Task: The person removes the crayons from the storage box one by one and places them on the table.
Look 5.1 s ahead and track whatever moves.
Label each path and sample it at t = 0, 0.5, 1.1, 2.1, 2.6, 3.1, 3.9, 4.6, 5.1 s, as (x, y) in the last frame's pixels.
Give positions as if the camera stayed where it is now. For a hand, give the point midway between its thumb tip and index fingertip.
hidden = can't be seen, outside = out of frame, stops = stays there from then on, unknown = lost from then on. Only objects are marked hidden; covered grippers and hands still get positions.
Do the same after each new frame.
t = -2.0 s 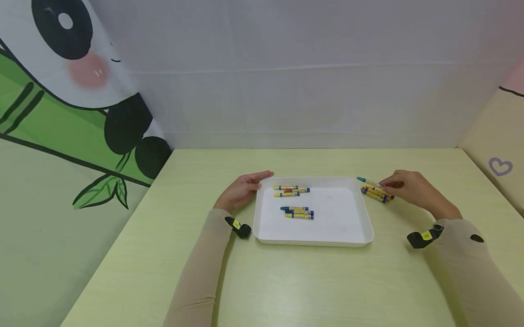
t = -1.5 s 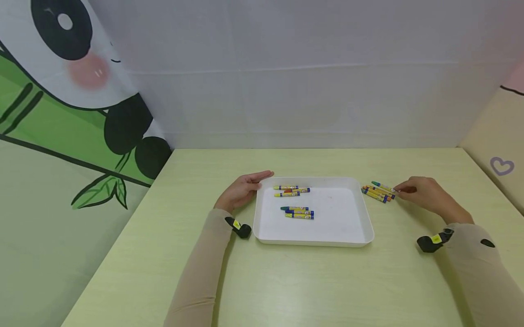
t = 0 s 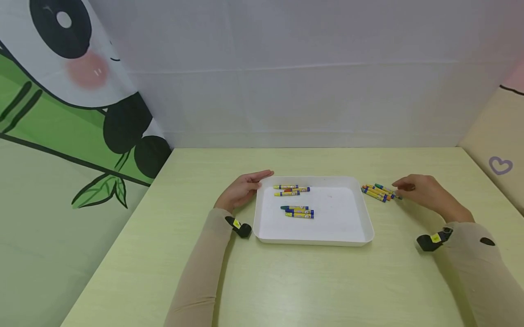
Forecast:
right hand: (386, 189) (371, 184) (348, 182) (312, 193) (303, 196) (299, 204) (299, 204) (301, 204) (304, 199)

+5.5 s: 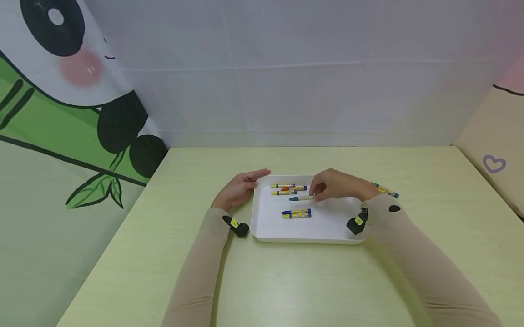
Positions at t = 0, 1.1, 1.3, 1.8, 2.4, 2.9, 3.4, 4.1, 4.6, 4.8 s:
dark teal crayon with yellow wrapper: (302, 198) (328, 186) (333, 185) (345, 183) (363, 181) (375, 183) (383, 185) (387, 188) stops
right hand: (306, 199) (332, 189) (336, 188) (348, 187) (365, 186) (377, 189) (384, 190) (389, 193) stops

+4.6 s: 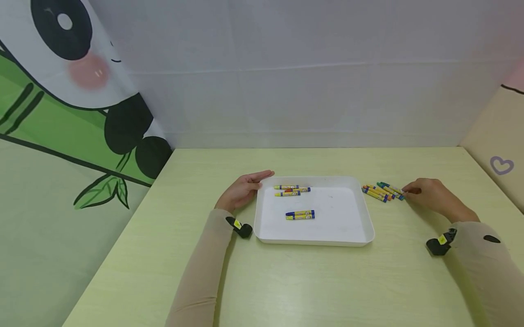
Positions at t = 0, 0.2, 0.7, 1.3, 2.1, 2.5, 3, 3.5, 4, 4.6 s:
right hand: (395, 194) (394, 194) (391, 190) (378, 184) (347, 188) (330, 192) (314, 198) (306, 207) (303, 212) (303, 213)

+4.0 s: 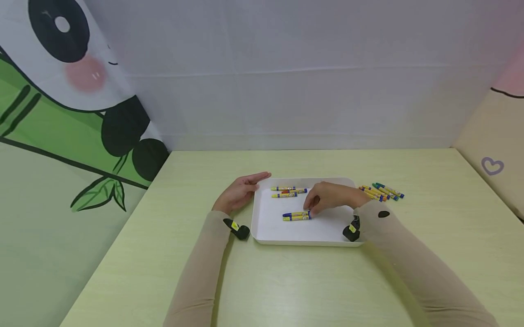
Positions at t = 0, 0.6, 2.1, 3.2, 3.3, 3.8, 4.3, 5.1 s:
blue crayon with yellow wrapper: (296, 214) (297, 213) (308, 203) (339, 185) (341, 184) (358, 183) (372, 184) (390, 185)
right hand: (301, 212) (301, 214) (312, 202) (343, 188) (346, 188) (361, 186) (375, 188) (392, 190)

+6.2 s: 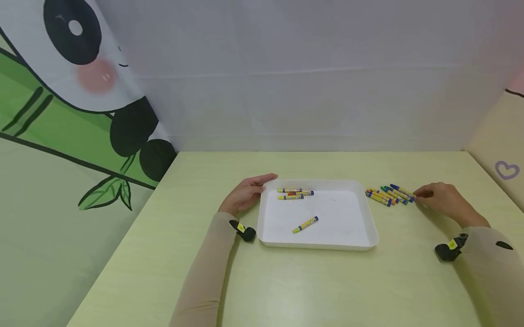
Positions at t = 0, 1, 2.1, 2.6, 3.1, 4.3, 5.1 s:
right hand: (405, 197) (395, 189) (353, 184) (332, 191) (316, 199) (305, 218) (306, 218)

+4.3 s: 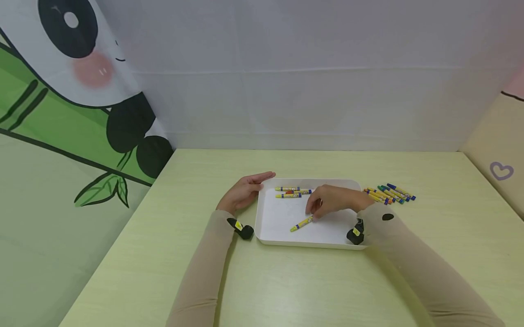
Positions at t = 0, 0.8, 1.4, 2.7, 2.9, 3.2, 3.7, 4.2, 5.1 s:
yellow crayon with yellow wrapper: (303, 223) (303, 223) (306, 214) (347, 179) (354, 178) (368, 176) (383, 178) (393, 180) (401, 189)
right hand: (303, 217) (304, 217) (310, 208) (350, 181) (357, 181) (369, 181) (384, 182) (393, 184) (400, 192)

